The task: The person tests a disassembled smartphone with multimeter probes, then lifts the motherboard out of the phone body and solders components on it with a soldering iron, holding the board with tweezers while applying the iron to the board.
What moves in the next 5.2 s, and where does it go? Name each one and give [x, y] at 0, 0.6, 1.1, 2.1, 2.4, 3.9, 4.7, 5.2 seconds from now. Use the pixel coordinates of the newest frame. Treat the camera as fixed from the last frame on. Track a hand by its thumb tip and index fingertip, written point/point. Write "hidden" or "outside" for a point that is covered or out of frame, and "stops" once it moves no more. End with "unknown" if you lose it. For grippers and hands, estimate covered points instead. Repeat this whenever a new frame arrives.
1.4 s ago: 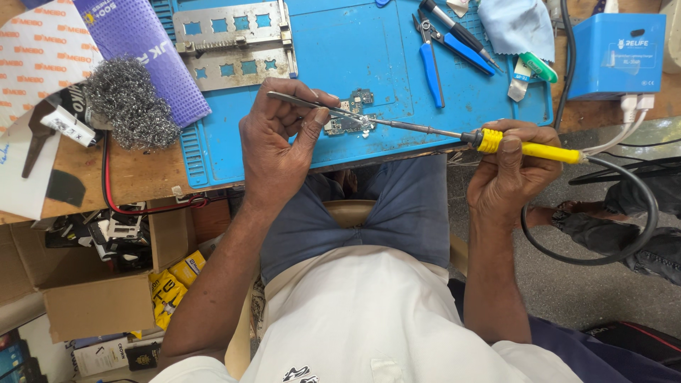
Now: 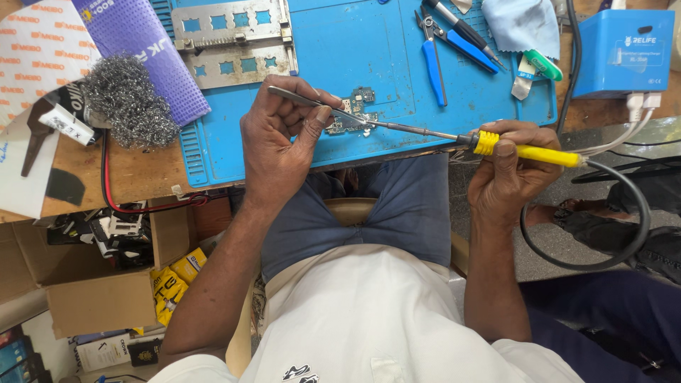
yellow-handled soldering iron: [481, 141] [478, 148] [478, 149] [479, 148] [480, 148] [493, 146] [507, 137] [491, 143]
right hand: [503, 142]/[514, 140] [497, 153]/[512, 147] [498, 155]/[512, 148] [498, 155]/[513, 148] [498, 154]/[513, 148] [523, 150]/[529, 144] [537, 144]/[537, 138] [519, 148]/[526, 142]

